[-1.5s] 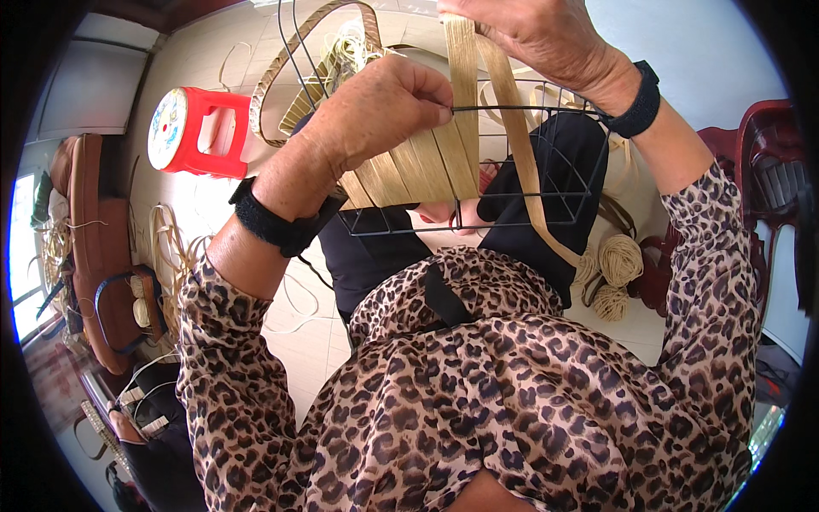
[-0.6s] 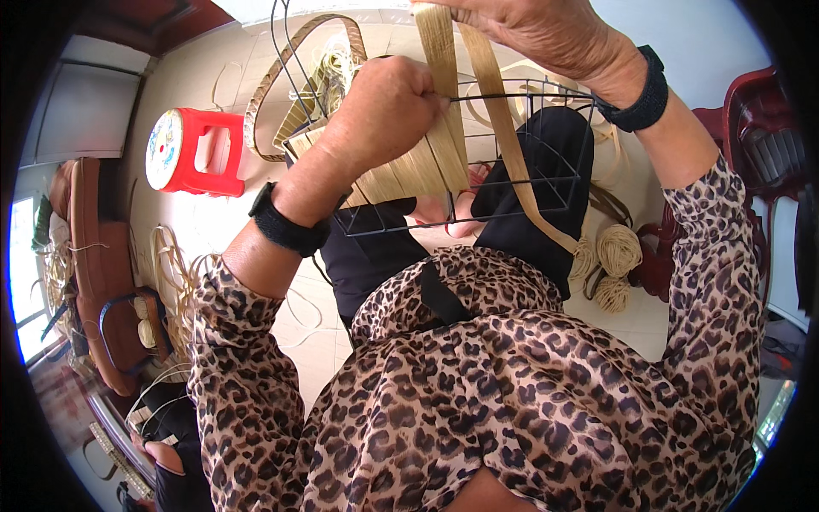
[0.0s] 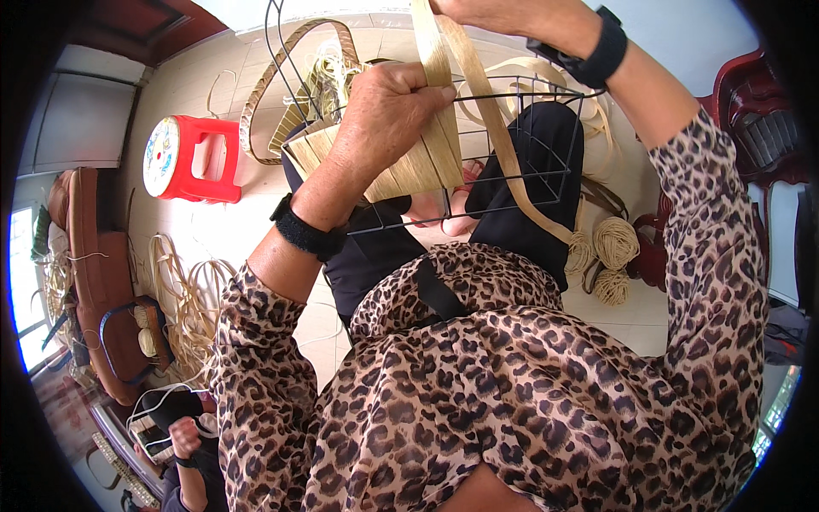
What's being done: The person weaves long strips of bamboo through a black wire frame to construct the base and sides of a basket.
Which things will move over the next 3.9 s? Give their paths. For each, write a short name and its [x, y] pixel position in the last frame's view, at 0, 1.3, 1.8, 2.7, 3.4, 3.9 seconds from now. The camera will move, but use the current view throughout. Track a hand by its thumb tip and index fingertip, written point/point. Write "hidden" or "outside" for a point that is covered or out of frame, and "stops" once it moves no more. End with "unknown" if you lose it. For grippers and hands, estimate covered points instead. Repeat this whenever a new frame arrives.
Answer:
long flat tan bamboo strip: [435, 45] [453, 59] [446, 36] [483, 180] [450, 184] [447, 201]
left hand: [461, 84]/[454, 84] [478, 85]/[477, 84] [476, 101]/[483, 95] [482, 226]/[496, 211] [460, 231]/[474, 215] [423, 197]/[445, 195]
right hand: [437, 13]/[427, 11] [470, 83]/[463, 77] outside [600, 75]/[592, 76] [455, 241]/[456, 220] [446, 270]/[448, 257]

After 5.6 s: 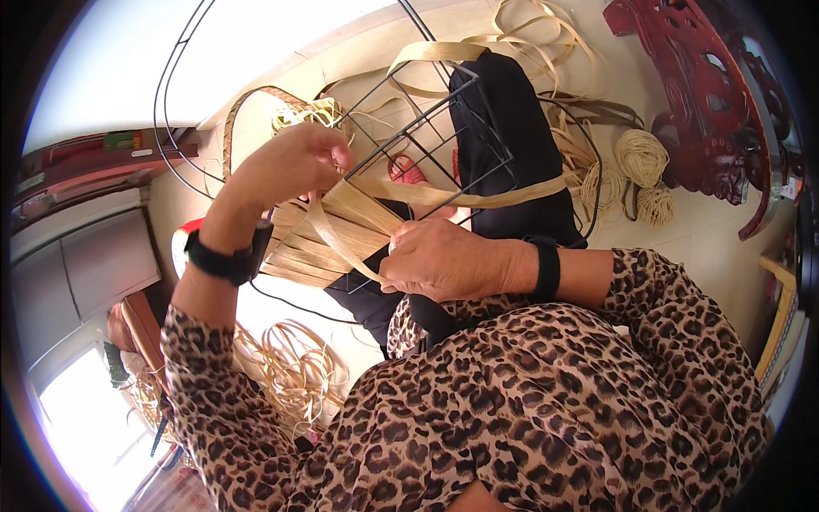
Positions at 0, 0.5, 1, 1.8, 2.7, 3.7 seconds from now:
long flat tan bamboo strip: [330, 228] [316, 239] [313, 307] [345, 194] [351, 260] [375, 267]
left hand: [342, 158]/[350, 150] [321, 138]/[314, 152] [262, 244]/[263, 218] [274, 267]/[272, 254] [386, 237]/[391, 220] [420, 238]/[416, 223]
right hand: [394, 284]/[410, 271] [394, 286]/[405, 274] [395, 285]/[406, 277] [396, 292]/[397, 285] [519, 166]/[498, 144] [510, 211]/[521, 208]

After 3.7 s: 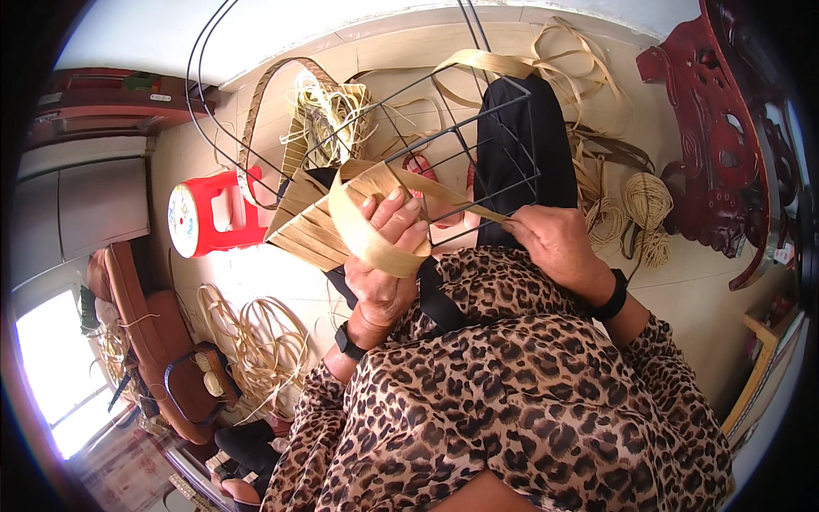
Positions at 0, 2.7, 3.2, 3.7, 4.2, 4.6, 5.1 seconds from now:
black wire basket frame, partly woven: [403, 173] [445, 153] [434, 166] [424, 169] [422, 167] [418, 162] [421, 157]
long flat tan bamboo strip: [377, 250] [635, 183] [502, 204] [524, 185] [518, 254] [522, 218] [492, 204]
left hand: [430, 226]/[430, 212] [495, 184]/[495, 175] [480, 204]/[479, 187] [477, 203]/[474, 183] [463, 222]/[465, 200] [455, 216]/[454, 194] [451, 211]/[450, 194]

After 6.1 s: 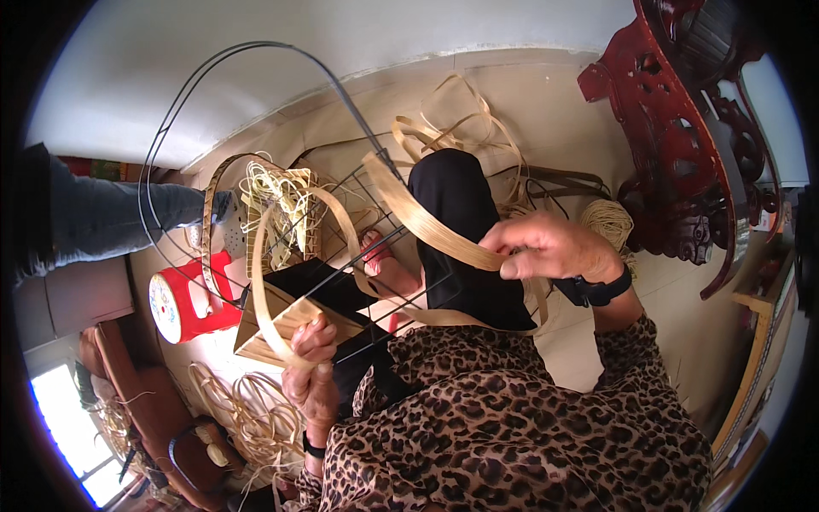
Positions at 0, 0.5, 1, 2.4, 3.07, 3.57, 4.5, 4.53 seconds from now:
black wire basket frame, partly woven: [339, 269] [313, 299] [302, 313] [328, 333] [346, 324] [357, 333] [357, 347] [358, 346]
long flat tan bamboo strip: [435, 230] [390, 314] [382, 342] [430, 359] [425, 257] [360, 197] [344, 227] [344, 227]
left hand: [335, 349]/[343, 337] [279, 402]/[290, 390] [267, 434]/[274, 417] [296, 468]/[303, 461] [342, 425]/[349, 416] [349, 402]/[359, 389] [374, 406]/[387, 389] [378, 408]/[392, 391]
right hand: [509, 252]/[495, 246] [539, 175]/[539, 172] [477, 263]/[459, 260] [511, 130]/[518, 134] [382, 95]/[388, 98] [370, 188]/[371, 189] [381, 234]/[389, 233] [382, 234]/[391, 233]

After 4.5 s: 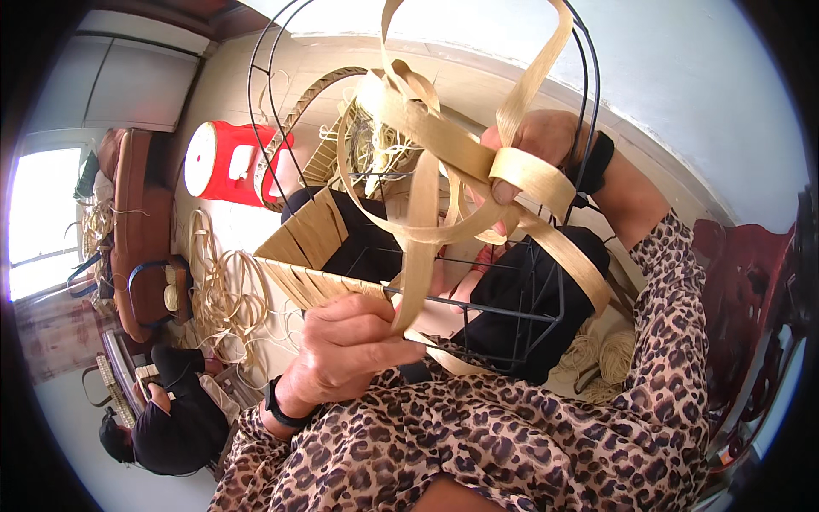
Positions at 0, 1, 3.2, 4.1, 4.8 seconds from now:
black wire basket frame, partly woven: [416, 269] [409, 262] [451, 158] [446, 163] [450, 171]
long flat tan bamboo strip: [467, 160] [496, 301] [527, 238] [512, 225] [528, 299]
left hand: [398, 334]/[428, 325] [391, 334]/[429, 314] [465, 147]/[468, 119] [432, 151]/[430, 146] [431, 166]/[429, 158]
right hand: [491, 185]/[495, 189] [517, 268]/[479, 269] unknown

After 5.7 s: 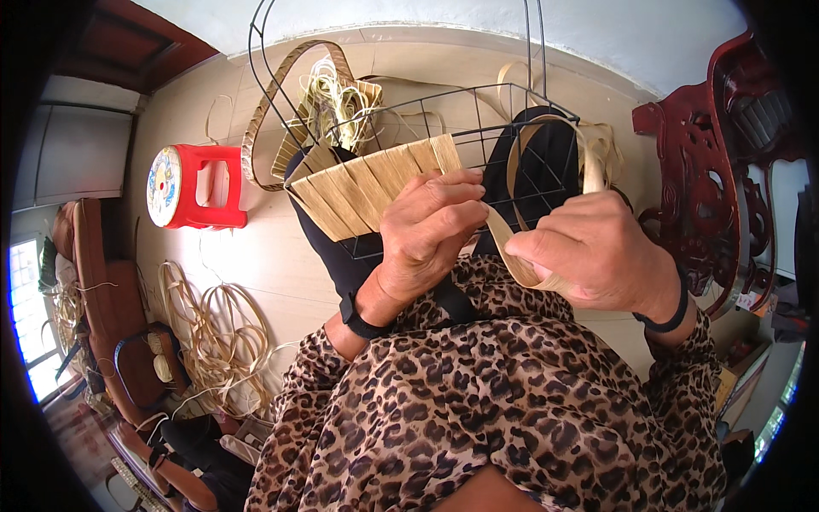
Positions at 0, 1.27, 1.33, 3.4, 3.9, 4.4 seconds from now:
long flat tan bamboo strip: [509, 250] [475, 191] [478, 193] [515, 140] [520, 133] [506, 119]
left hand: [484, 206]/[487, 197] [448, 101]/[452, 89] [457, 102]/[458, 92] [492, 237]/[494, 219] [490, 226]/[497, 209] [507, 235]/[514, 217]
right hand: [532, 254]/[547, 251] [510, 234]/[515, 234] [509, 235]/[516, 235] [548, 5]/[550, 35] unknown

